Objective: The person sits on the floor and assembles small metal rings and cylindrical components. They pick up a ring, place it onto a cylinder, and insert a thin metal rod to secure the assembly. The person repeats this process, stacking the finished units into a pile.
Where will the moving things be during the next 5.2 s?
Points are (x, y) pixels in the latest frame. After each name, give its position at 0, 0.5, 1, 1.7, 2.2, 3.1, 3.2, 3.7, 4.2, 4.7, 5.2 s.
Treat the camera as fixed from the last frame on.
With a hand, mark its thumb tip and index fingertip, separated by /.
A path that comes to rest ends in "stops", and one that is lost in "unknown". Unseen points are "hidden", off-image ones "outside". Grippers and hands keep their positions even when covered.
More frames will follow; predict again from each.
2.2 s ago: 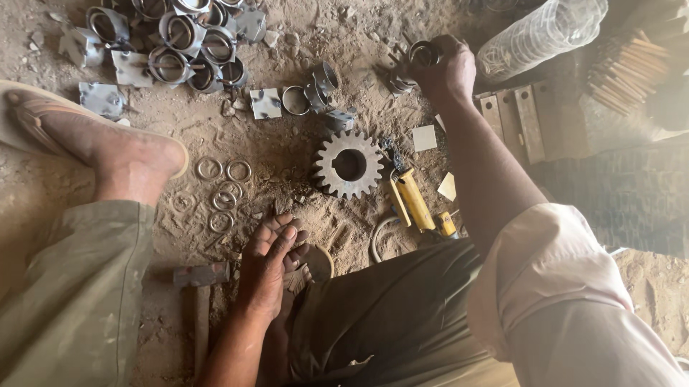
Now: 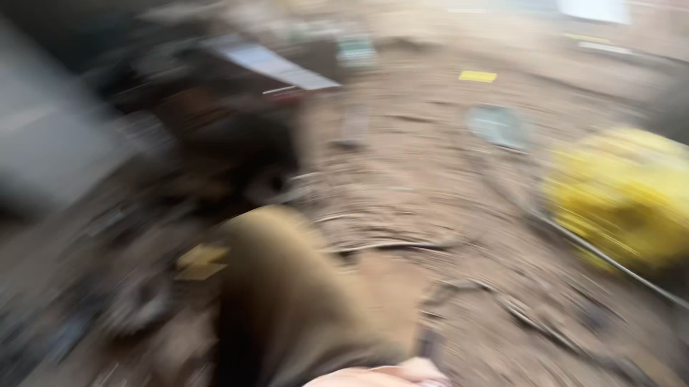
metal cylinder with square base: (18, 338) (18, 338) (18, 338) (18, 338) (18, 338) (18, 338) (8, 348) outside outside outside outside

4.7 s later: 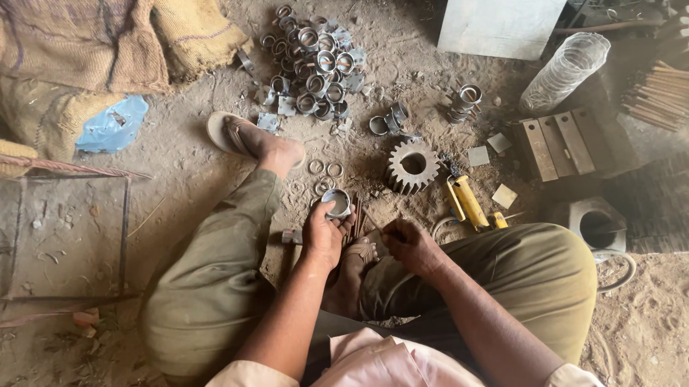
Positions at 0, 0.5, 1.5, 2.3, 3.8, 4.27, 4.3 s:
metal cylinder with square base: (336, 203) (343, 193) (348, 187) (352, 191) (365, 183) stops
thin metal rod: (374, 223) (374, 209) (369, 206) (374, 211) (376, 199) stops
small metal ring: (317, 204) (317, 204) (317, 204) (317, 204) (319, 187) stops
left hand: (330, 202)/(338, 199) (337, 196)/(334, 185) (338, 188)/(346, 183) (344, 192)/(351, 189) (321, 193)/(309, 179) (317, 192)/(315, 188) (316, 191)/(315, 189)
right hand: (385, 238)/(385, 239) (381, 227)/(381, 231) (380, 224)/(380, 223) (385, 228)/(384, 221) (381, 214)/(381, 220) stops

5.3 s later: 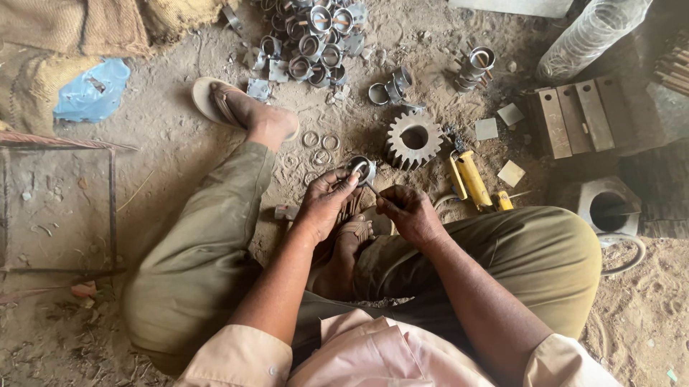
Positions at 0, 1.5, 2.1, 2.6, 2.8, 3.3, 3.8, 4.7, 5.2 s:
small metal ring: (356, 170) (367, 179) (364, 174) (363, 178) (364, 178) (368, 181) stops
left hand: (355, 182)/(354, 178) (364, 190)/(368, 189) (365, 189)/(353, 163) (366, 195)/(357, 163) (367, 194)/(359, 165) (372, 197)/(360, 168) (375, 197)/(360, 165) (351, 179)/(354, 173) (351, 176)/(353, 172)
right hand: (378, 201)/(381, 208) (378, 195)/(377, 198) (379, 198)/(378, 195) (384, 194)/(383, 189) (387, 191)/(386, 189) stops

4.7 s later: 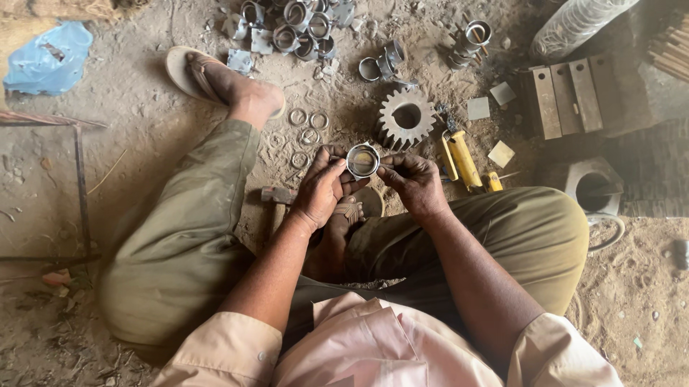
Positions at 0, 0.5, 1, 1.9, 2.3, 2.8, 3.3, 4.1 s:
metal cylinder with square base: (363, 160) (362, 159) (363, 159) (375, 167) (430, 104) (475, 24) (471, 25) (479, 28)
thin metal rod: (365, 162) (363, 161) (363, 160) (374, 166) (429, 102) (472, 20) (468, 22) (465, 25)
small metal ring: (363, 162) (362, 161) (363, 160) (376, 165) (429, 99) (471, 20) (467, 22) (465, 21)
left hand: (341, 161)/(344, 155) (341, 159)/(344, 155) (343, 167)/(346, 154) (359, 173)/(360, 161) (357, 154)/(351, 140) (347, 155)/(347, 148) (346, 157)/(347, 150) (296, 165)/(293, 158)
right hand: (380, 172)/(380, 167) (379, 171)/(379, 167) (380, 170)/(380, 165) (366, 180)/(371, 144) (418, 106)/(416, 96) (465, 29)/(475, 15) (458, 36)/(480, 10) (333, 141)/(321, 133)

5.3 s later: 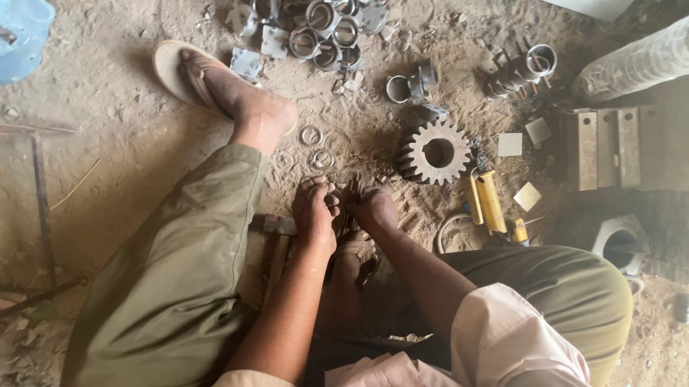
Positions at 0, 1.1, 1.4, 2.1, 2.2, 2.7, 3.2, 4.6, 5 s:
metal cylinder with square base: (398, 88) (398, 88) (398, 88) (397, 80) (396, 81) (386, 175) (408, 220) (399, 201) (405, 200)
metal cylinder with square base: (417, 87) (420, 87) (363, 118) (353, 131) stops
small metal ring: hidden hidden hidden hidden hidden (362, 196) (368, 224) (376, 220) (379, 221)
thin metal rod: hidden hidden hidden hidden hidden hidden (438, 209) (407, 223) (411, 225)
left hand: (325, 185)/(323, 180) (329, 183)/(327, 178) (329, 182)/(328, 176) (328, 176)/(327, 174) (331, 173)/(329, 169) (364, 167)/(377, 159) (370, 205)/(401, 194) (374, 200)/(395, 186) (379, 199)/(402, 187)
right hand: (349, 209)/(361, 212) (413, 85)/(422, 90) (364, 124)/(364, 123) (397, 82)/(401, 78) (397, 83)/(399, 83) (397, 206)/(396, 164) (447, 232)/(445, 219) (422, 242)/(415, 238) (422, 242)/(414, 239)

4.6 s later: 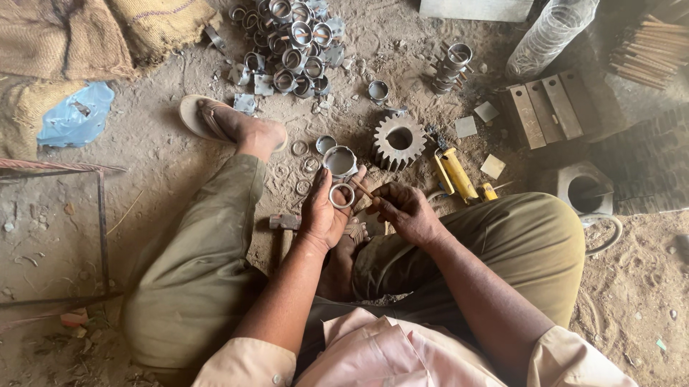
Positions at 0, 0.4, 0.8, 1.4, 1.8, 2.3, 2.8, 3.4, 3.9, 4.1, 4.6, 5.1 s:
metal cylinder with square base: (339, 161) (346, 162) (349, 163) (359, 169) (358, 170) (356, 177) (352, 181) (353, 180) (355, 179) (356, 180) stops
small metal ring: (341, 196) (346, 197) (347, 196) (356, 203) (359, 205) (309, 195) (340, 166) (351, 178) (357, 181) stops
left hand: (326, 169)/(344, 160) (331, 169)/(353, 163) (336, 170)/(355, 165) (345, 176)/(359, 171) (343, 176)/(362, 175) (306, 191)/(307, 187) (338, 170)/(335, 170) (348, 184)/(344, 183) (355, 192)/(350, 186) (357, 192)/(352, 187) (364, 194)/(359, 190) (345, 182)/(347, 162)
right hand: (375, 200)/(372, 201) (375, 200)/(372, 201) (378, 197)/(373, 200) (377, 195)/(368, 200) (374, 204)/(372, 204) (375, 204)/(377, 210) (371, 207)/(371, 210) (372, 206)/(372, 210) (371, 203)/(370, 207) (371, 203)/(371, 207) (372, 202)/(375, 205) (382, 193)/(381, 188)

